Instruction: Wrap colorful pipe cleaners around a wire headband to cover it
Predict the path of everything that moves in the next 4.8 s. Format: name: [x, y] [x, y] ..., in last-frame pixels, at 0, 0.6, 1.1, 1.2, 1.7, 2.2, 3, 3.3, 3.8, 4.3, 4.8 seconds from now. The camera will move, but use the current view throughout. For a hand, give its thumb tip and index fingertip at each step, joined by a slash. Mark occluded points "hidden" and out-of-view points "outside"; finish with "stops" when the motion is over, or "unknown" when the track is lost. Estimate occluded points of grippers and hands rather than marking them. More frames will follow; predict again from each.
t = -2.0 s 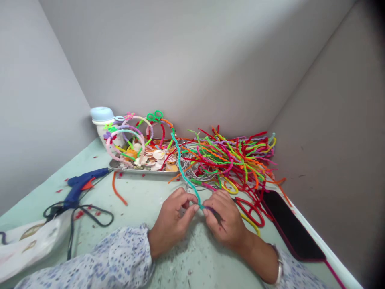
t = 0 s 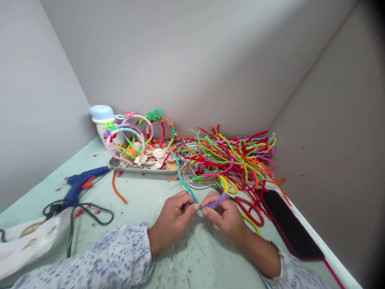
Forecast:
left hand: [198, 205]/[194, 215] [197, 203]/[195, 213] [197, 204]/[195, 215] [197, 204]/[196, 215] [197, 203]/[195, 214] [196, 201]/[197, 209] [198, 204]/[200, 203] [199, 205]/[200, 202] [202, 209]/[202, 203] [200, 205]/[197, 202] [200, 206]/[198, 203]

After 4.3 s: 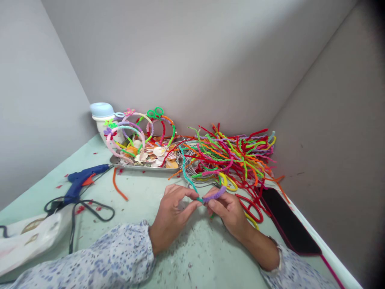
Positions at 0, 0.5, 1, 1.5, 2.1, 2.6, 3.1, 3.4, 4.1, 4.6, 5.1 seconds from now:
teal pipe cleaner: [185, 173] [186, 173] [188, 174] [190, 175] [191, 176] [192, 177] [193, 179] [194, 182] [205, 205] [243, 202] [244, 198]
left hand: [200, 201]/[197, 198] [200, 203]/[198, 200] [201, 204]/[200, 203] [202, 205]/[200, 205] [201, 205]/[201, 205] [201, 206]/[202, 207] [201, 211]/[202, 213] [199, 211]/[202, 213] [197, 204]/[199, 206] [204, 206]/[203, 209] [204, 207]/[205, 210]
right hand: [209, 200]/[205, 202] [209, 200]/[207, 205] [209, 200]/[207, 205] [208, 201]/[207, 206] [209, 203]/[205, 204] [208, 206]/[203, 205] [209, 214]/[205, 203] [205, 218]/[200, 199] [211, 204]/[207, 203] stops

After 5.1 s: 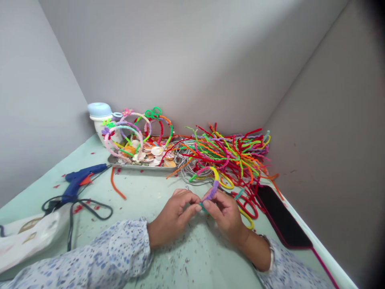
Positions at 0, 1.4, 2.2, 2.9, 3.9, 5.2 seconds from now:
wire headband with multicolored wrapping: [215, 185] [209, 180] [217, 191] [219, 191] [220, 194] [217, 195]
teal pipe cleaner: [238, 195] [209, 209] [212, 249] [214, 243] [201, 246] [115, 226]
left hand: [201, 205]/[202, 208] [194, 194]/[196, 199] [202, 203]/[201, 214] [206, 205]/[208, 217] [199, 206]/[199, 208] [200, 208]/[196, 211]
right hand: [205, 202]/[204, 206] [197, 205]/[195, 202] [208, 195]/[204, 203] [210, 195]/[207, 202] [211, 198]/[208, 202] [209, 200]/[207, 203]

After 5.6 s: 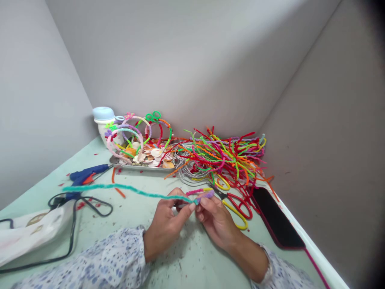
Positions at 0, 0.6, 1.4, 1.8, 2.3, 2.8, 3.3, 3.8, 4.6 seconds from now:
teal pipe cleaner: [132, 189] [127, 194] [151, 174] [157, 169] [162, 166] [177, 173] stops
right hand: [202, 198]/[200, 202] [201, 199]/[200, 203] [200, 200]/[198, 202] [200, 202]/[198, 204] [199, 200]/[199, 202] [196, 201]/[196, 203] [196, 205]/[196, 205] [196, 204]/[197, 203] [201, 198]/[203, 199]

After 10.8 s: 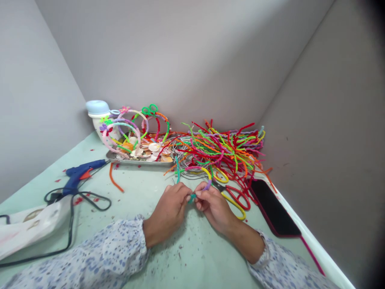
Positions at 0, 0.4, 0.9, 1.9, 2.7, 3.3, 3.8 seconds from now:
left hand: [190, 196]/[195, 204] [189, 196]/[194, 202] [190, 196]/[193, 205] [186, 194]/[190, 187] [189, 192]/[192, 195] stops

